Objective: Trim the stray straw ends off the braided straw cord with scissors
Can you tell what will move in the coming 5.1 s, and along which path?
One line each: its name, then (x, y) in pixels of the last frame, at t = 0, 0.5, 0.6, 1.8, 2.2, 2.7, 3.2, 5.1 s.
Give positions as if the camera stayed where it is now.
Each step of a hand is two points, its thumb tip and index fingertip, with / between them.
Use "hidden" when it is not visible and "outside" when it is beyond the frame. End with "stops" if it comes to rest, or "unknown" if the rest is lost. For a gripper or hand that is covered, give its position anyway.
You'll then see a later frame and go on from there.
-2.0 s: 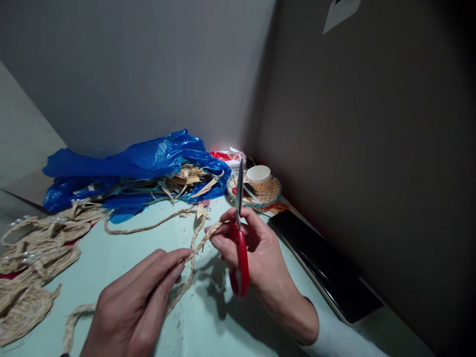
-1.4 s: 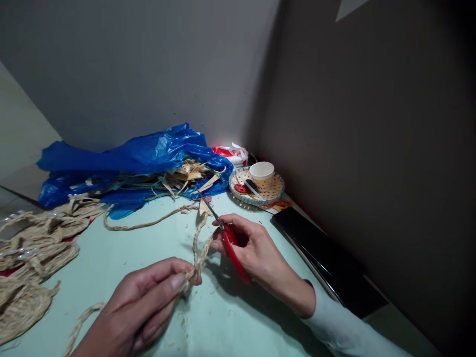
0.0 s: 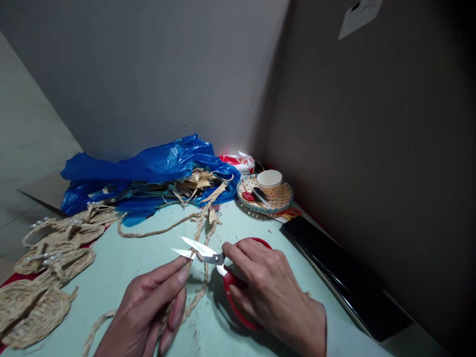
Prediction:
red-handled scissors: (225, 265) (237, 257) (247, 253) (269, 227) (267, 224) (237, 261) (225, 272) (254, 248)
braided straw cord: (191, 260) (199, 261) (200, 261) (217, 284) (215, 288) (191, 262) (191, 271) (226, 273)
right hand: (235, 273)/(225, 267) (233, 258)/(232, 258) (228, 250)/(234, 249) (249, 221)/(257, 220) (247, 220)/(256, 221) (232, 265)/(232, 252) (235, 277)/(224, 270) (228, 255)/(245, 213)

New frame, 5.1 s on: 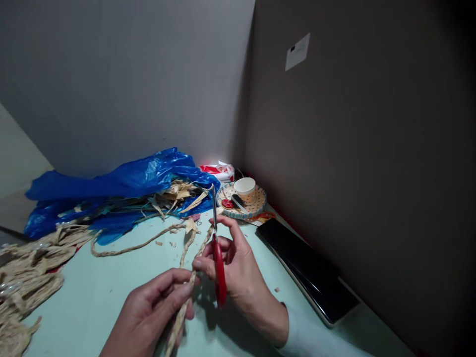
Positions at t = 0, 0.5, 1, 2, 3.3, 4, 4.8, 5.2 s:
red-handled scissors: (218, 253) (231, 236) (231, 229) (196, 273) (211, 266) (219, 254) (211, 257) (200, 273)
braided straw cord: (193, 280) (187, 285) (187, 286) (158, 277) (168, 285) (164, 275) (158, 261) (155, 266)
left hand: (199, 279)/(197, 286) (192, 281)/(187, 302) (189, 290)/(184, 287) (163, 276)/(158, 269) (162, 285)/(164, 302) (145, 265)/(152, 278) (156, 267)/(158, 268) (155, 268)/(156, 261)
right hand: (192, 261)/(213, 221) (205, 242)/(222, 210) (210, 231)/(223, 210) (205, 280)/(195, 273) (181, 266)/(200, 255) (194, 252)/(208, 249) (207, 265)/(210, 247) (211, 281)/(207, 280)

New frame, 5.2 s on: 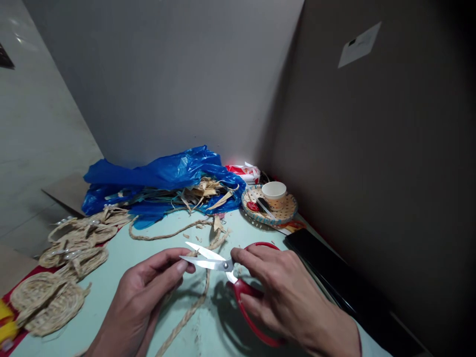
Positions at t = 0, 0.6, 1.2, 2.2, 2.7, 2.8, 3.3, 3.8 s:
red-handled scissors: (233, 273) (235, 273) (260, 246) (266, 245) (267, 246) (260, 246) (238, 257) (239, 258)
braided straw cord: (193, 258) (193, 261) (205, 269) (225, 264) (229, 262) (222, 261) (205, 255) (208, 253)
left hand: (195, 260)/(192, 253) (194, 262)/(192, 255) (204, 265)/(204, 272) (228, 270)/(232, 274) (234, 261)/(233, 276) (230, 261)/(228, 270) (209, 252)/(209, 245) (214, 254)/(209, 245)
right hand: (245, 284)/(239, 281) (244, 283)/(236, 281) (241, 238)/(252, 233) (242, 241)/(255, 225) (241, 247)/(251, 226) (237, 247)/(248, 226) (236, 273)/(235, 254) (250, 273)/(235, 254)

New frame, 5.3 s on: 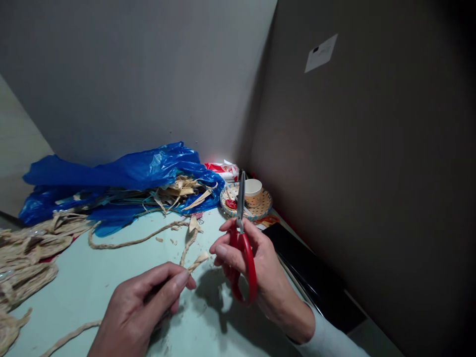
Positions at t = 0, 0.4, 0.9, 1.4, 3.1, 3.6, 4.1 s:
red-handled scissors: (241, 245) (234, 251) (235, 247) (243, 234) (88, 199) (150, 209) (185, 214)
braided straw cord: (189, 271) (196, 271) (189, 276) (149, 234) (80, 273) (125, 263) (156, 257)
left hand: (193, 267)/(192, 289) (203, 270)/(201, 296) (199, 264)/(196, 284) (159, 237)/(149, 248) (61, 159)/(88, 158) unknown
right hand: (210, 248)/(224, 233) (204, 260)/(220, 235) (209, 253)/(226, 234) (224, 232)/(231, 223) outside outside unknown

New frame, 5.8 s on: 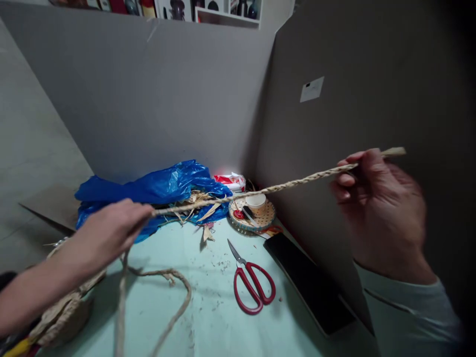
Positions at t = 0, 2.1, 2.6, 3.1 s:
braided straw cord: (216, 201) (197, 258) (200, 254) (199, 259)
right hand: (365, 150)/(352, 162) (198, 244)/(197, 254) (197, 248)/(196, 252) (199, 259)/(193, 259)

